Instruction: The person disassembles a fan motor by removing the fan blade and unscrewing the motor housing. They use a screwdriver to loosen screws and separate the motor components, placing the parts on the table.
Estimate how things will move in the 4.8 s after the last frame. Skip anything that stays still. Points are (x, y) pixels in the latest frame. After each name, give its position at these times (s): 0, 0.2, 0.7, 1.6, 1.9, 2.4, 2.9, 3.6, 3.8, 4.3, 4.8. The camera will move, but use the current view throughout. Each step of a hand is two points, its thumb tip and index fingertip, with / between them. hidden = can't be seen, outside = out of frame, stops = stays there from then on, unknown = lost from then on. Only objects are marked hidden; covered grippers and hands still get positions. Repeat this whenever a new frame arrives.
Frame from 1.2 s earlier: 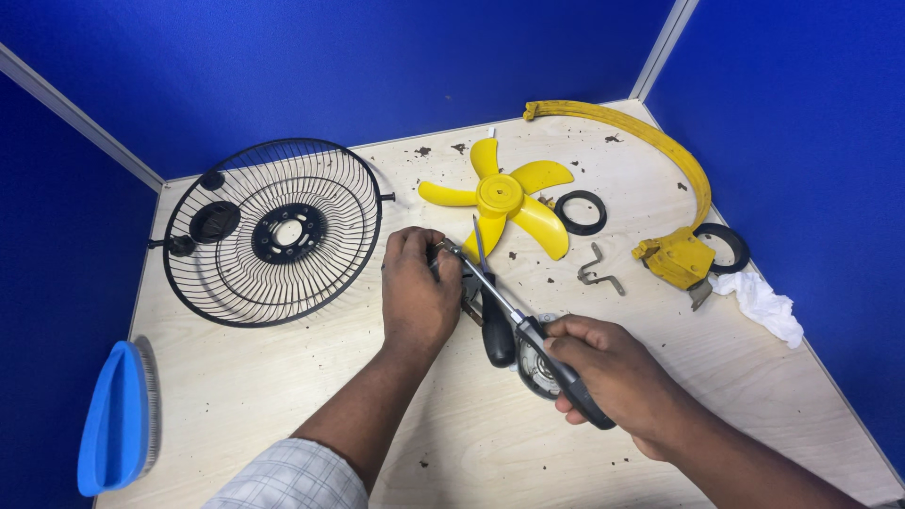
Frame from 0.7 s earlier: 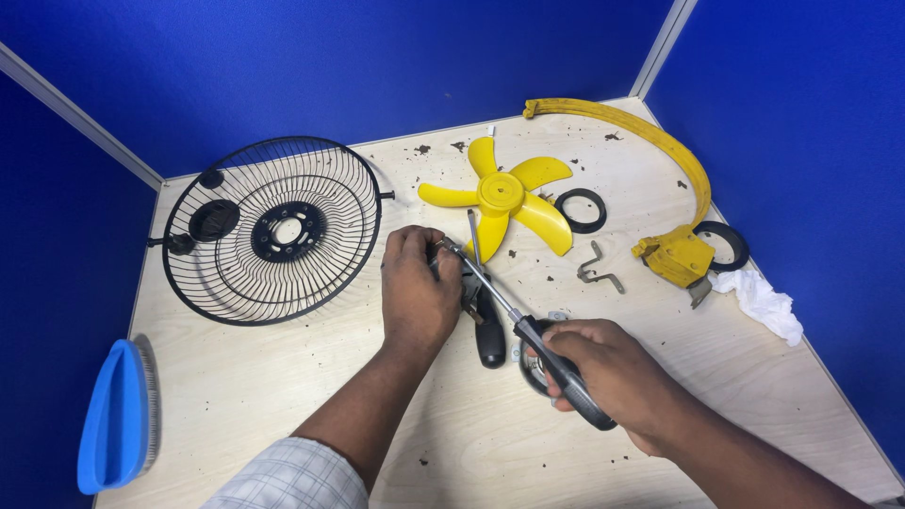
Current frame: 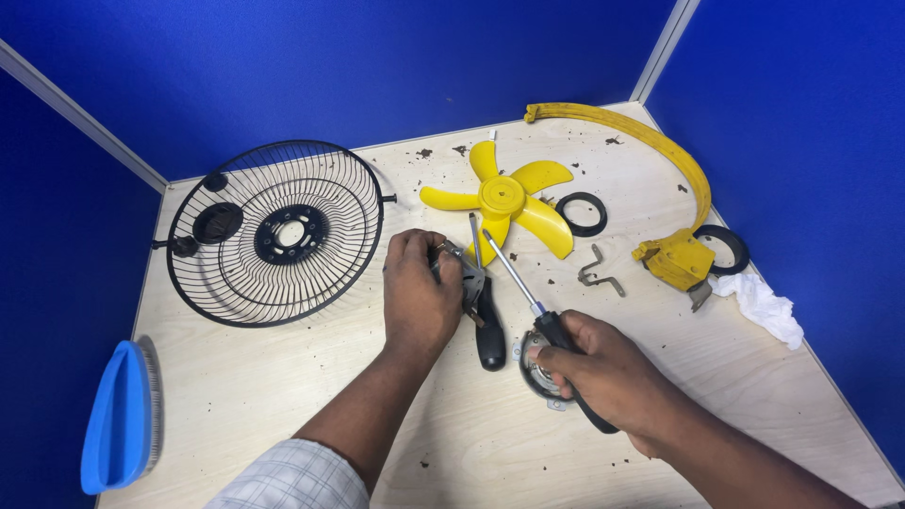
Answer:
long black-handled screwdriver: (546, 322) (557, 283) (503, 255) (508, 257) (506, 255) (498, 257) (502, 260) (504, 256) (494, 260) (497, 261) (504, 263)
silver fan motor with shaft: (454, 280) (457, 283) (466, 300) stops
long thin metal screw: (448, 246) (448, 246) (463, 267) (470, 269) (470, 271) (468, 271) (468, 273) stops
left hand: (447, 255)/(439, 247) (449, 258)/(441, 252) (464, 277)/(455, 266) (465, 279)/(456, 268) (465, 280)/(456, 269) (464, 279)/(457, 269) (466, 281)/(457, 273) stops
right hand: (527, 349)/(538, 361) (522, 306)/(530, 318) (477, 276)/(482, 283) (485, 275)/(483, 289) stops

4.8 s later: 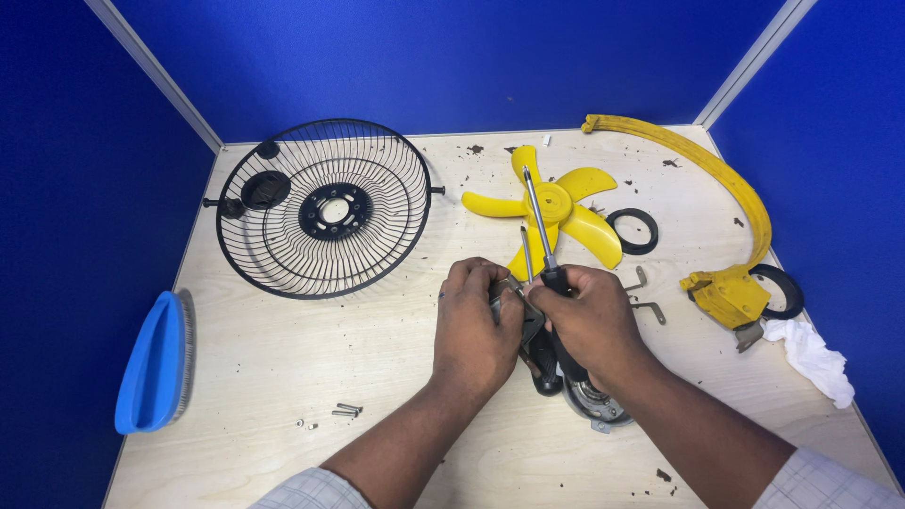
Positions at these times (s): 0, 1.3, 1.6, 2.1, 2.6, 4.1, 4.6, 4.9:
long black-handled screwdriver: (553, 274) (587, 295) (617, 307) (590, 298) (574, 276) (631, 276) (677, 287) (677, 321)
silver fan motor with shaft: (515, 310) (518, 316) (517, 328) (510, 329) (501, 327) (468, 318) (492, 308) (479, 314)
long thin metal screw: (516, 286) (549, 301) (578, 309) (548, 303) (530, 284) (601, 297) (639, 301) (646, 330)
left hand: (509, 293)/(500, 277) (510, 295)/(503, 278) (516, 277)/(507, 288) (512, 275)/(512, 284) (504, 277)/(499, 282) (488, 350)/(470, 272) (515, 321)/(504, 266) (571, 332)/(575, 303)
right hand: (528, 290)/(526, 300) (560, 311)/(562, 320) (585, 317)/(588, 327) (561, 316)/(560, 322) (544, 293)/(543, 303) (617, 300)/(625, 308) (650, 300)/(651, 308) (647, 338)/(655, 338)

